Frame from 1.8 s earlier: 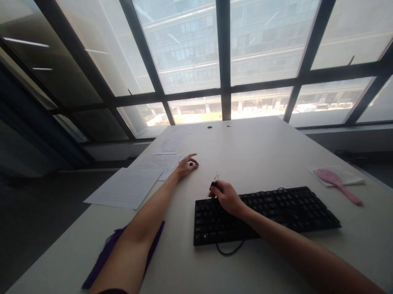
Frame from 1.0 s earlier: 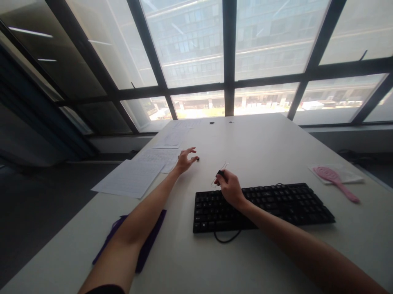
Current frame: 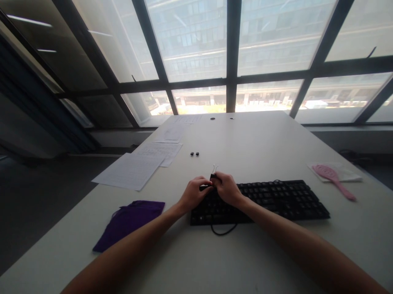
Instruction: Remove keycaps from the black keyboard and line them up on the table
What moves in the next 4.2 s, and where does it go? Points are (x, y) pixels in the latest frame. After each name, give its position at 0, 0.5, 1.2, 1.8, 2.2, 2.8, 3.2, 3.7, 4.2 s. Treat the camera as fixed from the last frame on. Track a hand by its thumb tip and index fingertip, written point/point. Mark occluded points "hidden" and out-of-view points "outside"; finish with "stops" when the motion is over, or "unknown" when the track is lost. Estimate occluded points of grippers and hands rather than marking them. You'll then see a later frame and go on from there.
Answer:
black keycap: hidden (213, 183) (209, 183) (211, 184) (201, 165) (203, 156) stops
left hand: (212, 188)/(213, 186) (212, 185)/(214, 181) (209, 185)/(214, 180) (209, 183)/(212, 180) (200, 163)/(202, 162) (202, 157)/(204, 155) (200, 155)/(201, 153) (199, 155)/(200, 151) (195, 155)/(194, 149)
right hand: (213, 179)/(214, 185) (215, 175)/(214, 180) (213, 173)/(212, 176) (215, 172)/(214, 176) (215, 173)/(214, 177) stops

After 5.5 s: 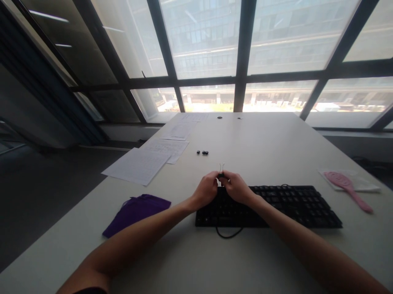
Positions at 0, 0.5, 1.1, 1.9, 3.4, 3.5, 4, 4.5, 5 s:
wire keycap puller with black grip: (220, 176) (227, 178) (233, 173) (227, 177) (231, 171) stops
black keycap: hidden hidden (224, 183) (224, 184) (211, 168) (212, 164) (212, 153) stops
left hand: (215, 180)/(225, 177) (220, 187)/(222, 190) (223, 185)/(225, 178) (224, 186)/(224, 180) (211, 168)/(212, 165) (211, 166)/(212, 162) (211, 155)/(212, 152) (210, 154)/(210, 150) (209, 154)/(210, 148)
right hand: (221, 177)/(220, 183) (225, 181)/(225, 185) (229, 174)/(228, 177) (227, 179)/(224, 182) (229, 174)/(229, 178) stops

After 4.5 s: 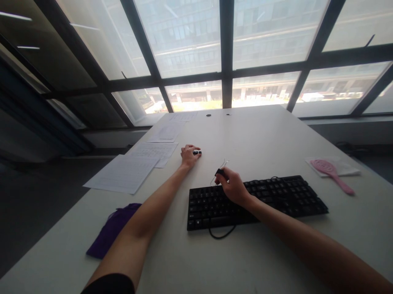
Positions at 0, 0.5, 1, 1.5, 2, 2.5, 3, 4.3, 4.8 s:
wire keycap puller with black grip: (219, 171) (219, 171) (221, 171) (216, 181) (218, 179) (218, 177) (225, 169) stops
purple drawstring pouch: (117, 231) (117, 231) (117, 231) (117, 231) (104, 245) (85, 249) (92, 249) stops
left hand: (200, 154)/(200, 150) (199, 154)/(200, 148) (206, 167)/(214, 162) (211, 185)/(218, 185) (196, 177)/(203, 176) (205, 179)/(211, 177) (220, 187)/(222, 183) (218, 182)/(222, 179) (220, 182)/(222, 179)
right hand: (218, 175)/(218, 179) (218, 174)/(218, 178) (220, 174)/(219, 177) (216, 183)/(217, 187) (218, 182)/(218, 187) (217, 180)/(218, 185) (222, 172)/(223, 177) stops

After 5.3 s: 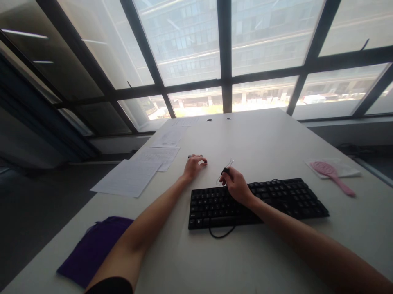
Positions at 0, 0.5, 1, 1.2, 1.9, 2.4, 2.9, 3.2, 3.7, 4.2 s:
left hand: (206, 163)/(207, 163) (204, 157)/(205, 155) (203, 157)/(203, 154) (200, 158)/(202, 155) (217, 189)/(224, 188) (215, 188)/(221, 186) (228, 188)/(227, 187) (228, 188)/(228, 187) (226, 185)/(228, 180) (225, 185)/(230, 181)
right hand: (223, 173)/(223, 178) (222, 173)/(222, 178) (222, 172)/(222, 178) (223, 171)/(223, 177) (227, 172)/(227, 177) (223, 179)/(224, 184) (226, 178)/(228, 184) (227, 179)/(228, 184) (229, 175)/(228, 178) (230, 174)/(230, 178)

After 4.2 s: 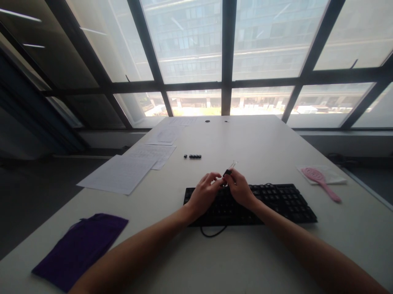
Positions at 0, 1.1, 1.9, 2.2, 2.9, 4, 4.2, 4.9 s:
black keycap: (220, 182) (205, 158) stops
black keycap: hidden hidden hidden hidden hidden (223, 182) (223, 182) (220, 174)
left hand: (220, 186)/(226, 182) (205, 159)/(206, 157) (205, 157)/(205, 153) (218, 166)/(220, 166) (227, 193)/(226, 188) (222, 185)/(226, 180) (221, 185)/(227, 181) (220, 176)/(222, 173)

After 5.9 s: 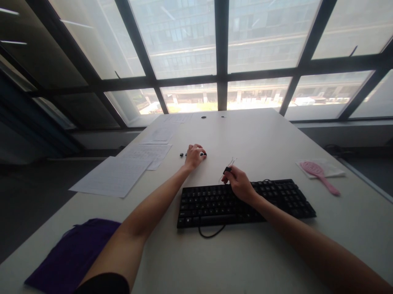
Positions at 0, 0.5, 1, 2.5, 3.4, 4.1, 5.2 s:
black keycap: hidden hidden hidden (223, 178) (226, 180) (201, 169) (208, 155)
left hand: (205, 156)/(206, 154) (205, 156)/(206, 151) (221, 185)/(228, 184) (224, 182)/(227, 177) (227, 183)/(231, 178) (202, 169)/(203, 168) (209, 157)/(209, 154)

